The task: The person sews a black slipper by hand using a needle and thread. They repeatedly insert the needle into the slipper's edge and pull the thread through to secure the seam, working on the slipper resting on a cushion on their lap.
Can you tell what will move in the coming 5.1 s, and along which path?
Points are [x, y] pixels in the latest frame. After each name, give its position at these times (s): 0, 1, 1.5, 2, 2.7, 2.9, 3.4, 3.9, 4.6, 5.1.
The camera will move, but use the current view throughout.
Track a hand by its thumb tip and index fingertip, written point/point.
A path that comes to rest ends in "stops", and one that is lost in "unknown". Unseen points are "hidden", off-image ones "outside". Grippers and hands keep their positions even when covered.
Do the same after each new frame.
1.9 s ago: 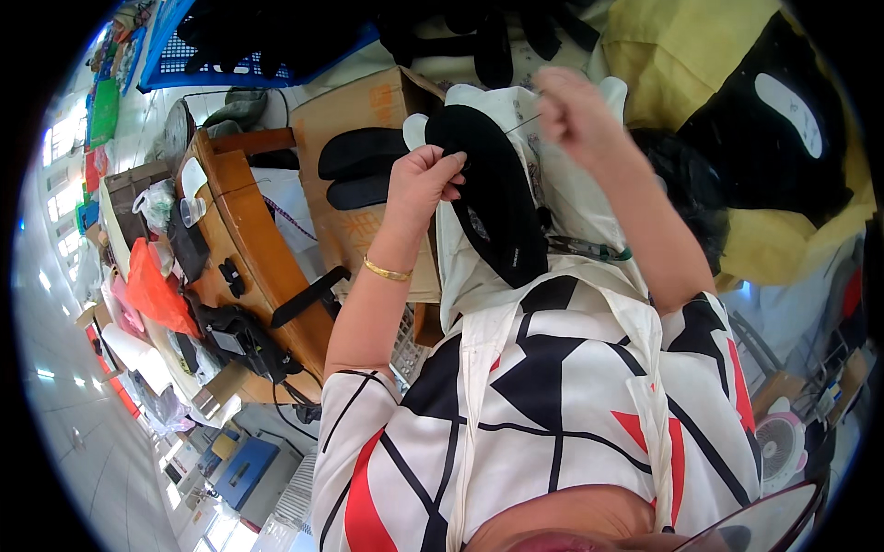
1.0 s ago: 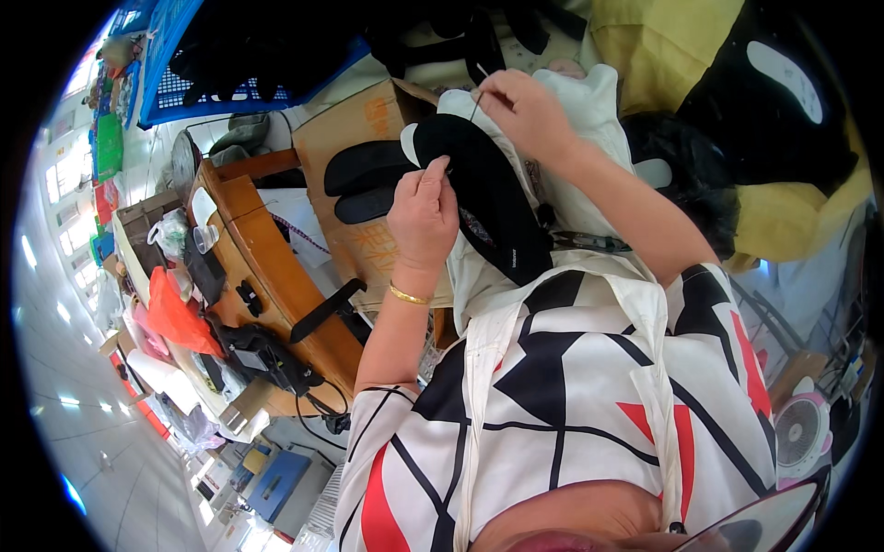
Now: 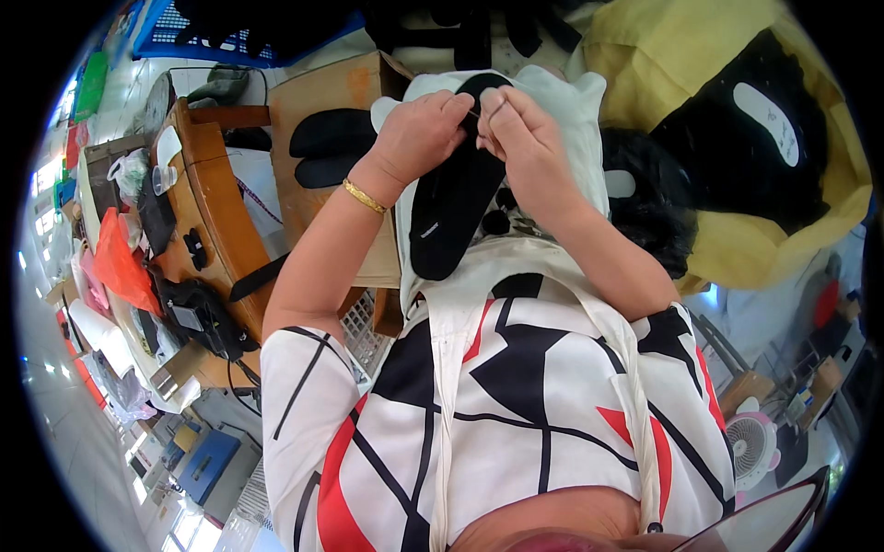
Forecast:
black slipper with bow: [459, 193] [474, 227] [470, 233] [469, 233] [475, 222] [481, 219] [481, 222] [476, 221] [468, 232] [480, 222]
sewing needle with black thread: [474, 115] [506, 191] [494, 179] [490, 167] [581, 159] [584, 157] [553, 190] [498, 249] [476, 174] [578, 136]
left hand: [465, 129]/[468, 110] [481, 173]/[480, 184] [487, 183]/[479, 194] [479, 173]/[477, 181] [470, 176]/[451, 187] [487, 175]/[450, 183] [491, 179]/[479, 157] [481, 177]/[476, 190] [480, 178]/[478, 185] [480, 186]/[477, 188]
right hand: [485, 114]/[477, 137] [524, 217]/[514, 207] [507, 182]/[508, 177] [498, 165]/[497, 166] [585, 151]/[580, 156] [586, 151]/[582, 155] [643, 272]/[631, 258] [513, 280]/[511, 284] [488, 175]/[486, 170] [584, 124]/[578, 131]

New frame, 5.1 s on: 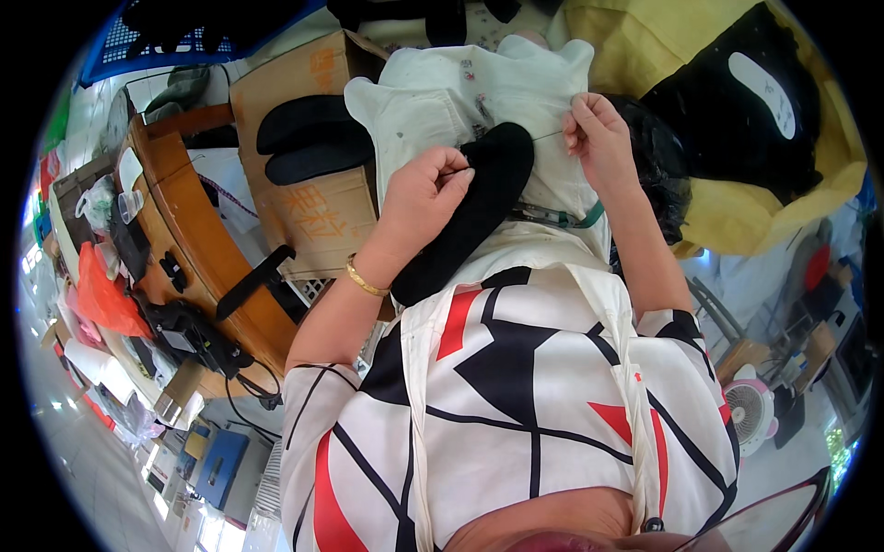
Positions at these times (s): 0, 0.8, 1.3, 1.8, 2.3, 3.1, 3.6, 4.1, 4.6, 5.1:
black slipper with bow: [470, 211] [472, 214] [471, 212] [463, 216] [462, 220] [472, 209] [479, 208] [465, 151] [452, 154] [452, 122]
sewing needle with black thread: [570, 110] [594, 64] [540, 68] [540, 68] [540, 68] [540, 68] [613, 95] [590, 119] [581, 121] hidden
thread snips with green strap: [544, 214] [544, 214] [536, 223] [508, 177] [498, 168] [531, 208] stops
left hand: [466, 172]/[463, 175] [484, 164]/[476, 162] [471, 156]/[465, 160] [468, 156]/[466, 157] [469, 156]/[468, 160] [469, 182]/[466, 182] [475, 196]/[468, 200] [468, 203]/[466, 186] [466, 178]/[449, 178] [488, 153]/[468, 151]
right hand: [578, 99]/[571, 106] [639, 59]/[633, 56] [548, 218]/[550, 206] [507, 184]/[522, 169] [500, 179]/[512, 166] [527, 189]/[539, 188] [655, 70]/[646, 70] [533, 129]/[536, 147] [515, 131]/[509, 150] [541, 133]/[525, 139]

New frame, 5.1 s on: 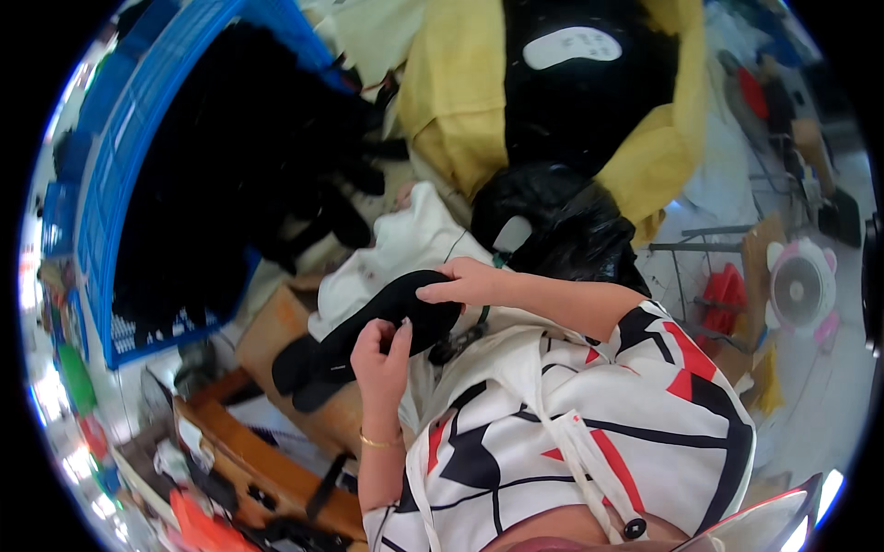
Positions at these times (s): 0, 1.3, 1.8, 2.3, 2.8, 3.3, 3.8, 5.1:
sewing needle with black thread: hidden [435, 281] [424, 286] [415, 298] [425, 339] [430, 352] [432, 359] [413, 355]
small black bow with rhinestone: hidden [399, 305] [403, 325] [405, 335] [420, 356] [423, 360] [428, 367] [411, 361]
left hand: [403, 325]/[392, 332] [386, 311]/[381, 314] [382, 331]/[393, 331] [409, 342]/[409, 335] [416, 366]/[412, 355] [419, 371]/[416, 360] [427, 375]/[422, 364] [431, 359]/[428, 350]
right hand: [425, 287]/[430, 290] [436, 289]/[435, 286] [425, 321]/[408, 313] [421, 330]/[411, 322] [434, 333]/[427, 332] [446, 345]/[435, 347] [443, 356]/[436, 358] [422, 375]/[428, 371]

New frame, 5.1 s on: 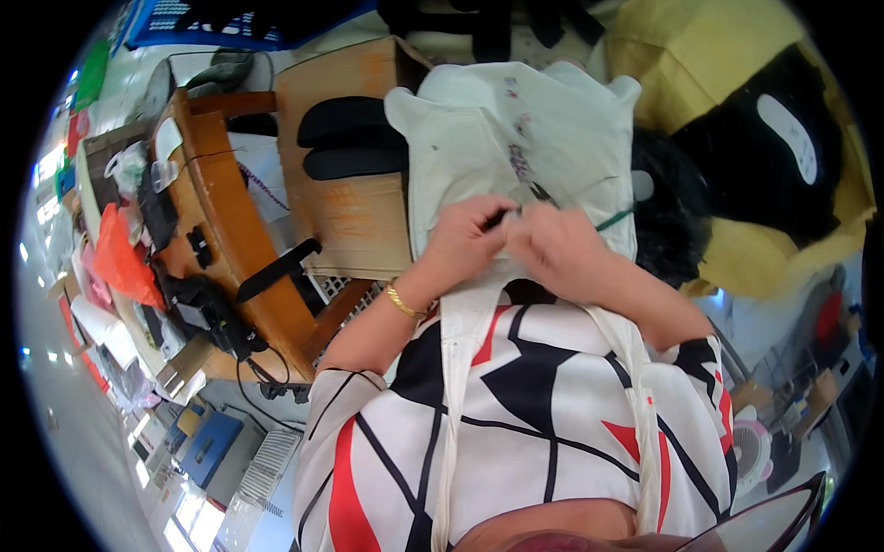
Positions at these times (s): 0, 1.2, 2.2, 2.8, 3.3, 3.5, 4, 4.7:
black slipper: [348, 121] [345, 112] [443, 163] [439, 168] [446, 165] stops
sewing needle with black thread: [517, 213] [527, 175] [533, 152] [484, 144] [487, 162] [478, 174] stops
small black bow with rhinestone: [503, 215] [507, 180] [517, 154] [496, 181] hidden hidden hidden hidden
left hand: [516, 227]/[518, 217] [354, 114]/[348, 134] [469, 191]/[457, 170] [479, 185]/[473, 171] [462, 170]/[457, 156] stops
right hand: [516, 241]/[525, 242] [531, 186]/[533, 180] [535, 166]/[529, 161] [500, 156]/[497, 153] [499, 176]/[498, 174] [493, 188]/[491, 184] stops

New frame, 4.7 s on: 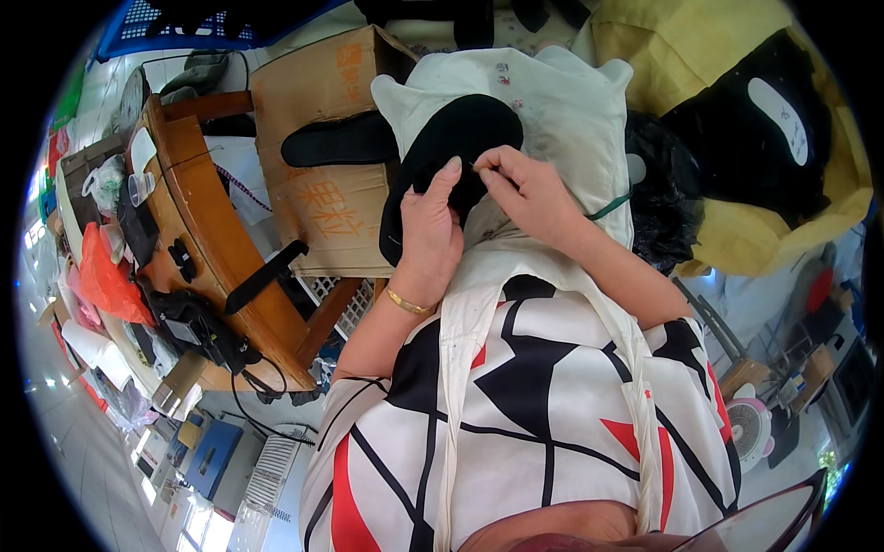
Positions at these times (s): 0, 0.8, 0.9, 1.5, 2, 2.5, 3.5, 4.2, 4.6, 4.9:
black slipper: [442, 157] [440, 163] [445, 164] [523, 159] [526, 167] [519, 165] stops
sewing needle with black thread: [472, 167] [456, 153] [466, 153] [580, 164] [634, 169] [588, 185] [531, 205] [540, 214] stops
small black bow with rhinestone: hidden hidden hidden [559, 187] [534, 194] [511, 200] [519, 208] [530, 222] [539, 213] [527, 215]
left hand: [457, 162]/[450, 145] [471, 171]/[473, 157] [479, 175]/[481, 161] [537, 197]/[539, 178] [533, 189]/[516, 197] [514, 201]/[510, 194] [513, 197]/[518, 194] [529, 213]/[526, 206] [534, 216]/[532, 211] [534, 223]/[530, 215]
right hand: [487, 176]/[484, 167] [480, 165]/[485, 158] [489, 162]/[493, 151] [594, 147]/[584, 156] [663, 155]/[660, 163] [597, 192]/[590, 186] [549, 219]/[541, 213] [543, 220]/[543, 216] [560, 220]/[540, 189] [552, 211]/[553, 200]

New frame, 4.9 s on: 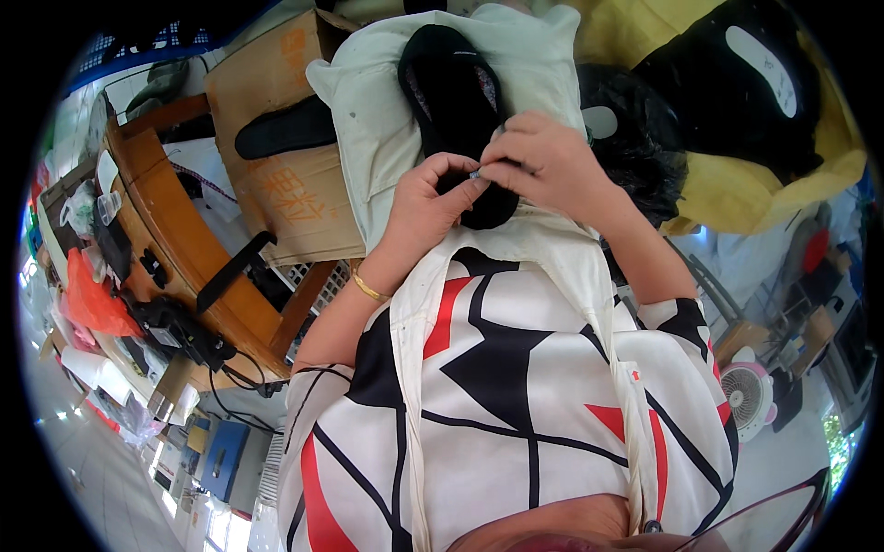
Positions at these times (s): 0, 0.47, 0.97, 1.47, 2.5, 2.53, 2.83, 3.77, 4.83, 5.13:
sewing needle with black thread: [479, 171] [518, 149] [653, 103] [457, 160] [468, 187] [468, 188] [450, 187] [500, 82] [466, 196] [470, 193]
small black bow with rhinestone: [472, 177] [482, 193] [474, 187] [456, 197] [466, 201] [465, 202] [466, 206] [458, 196] stops
left hand: [482, 185]/[479, 176] [483, 206]/[483, 187] [475, 193]/[475, 178] [454, 209]/[454, 186] [455, 218]/[462, 203] [455, 218]/[461, 203] [457, 216]/[463, 203] [452, 204]/[451, 192] stops
right hand: [497, 169]/[497, 157] [526, 140]/[522, 161] [682, 99]/[664, 90] [472, 173]/[470, 172] [488, 187]/[480, 182] [486, 186]/[479, 182] [470, 187]/[472, 179] [505, 70]/[499, 90] [491, 207]/[484, 199] [495, 206]/[491, 199]

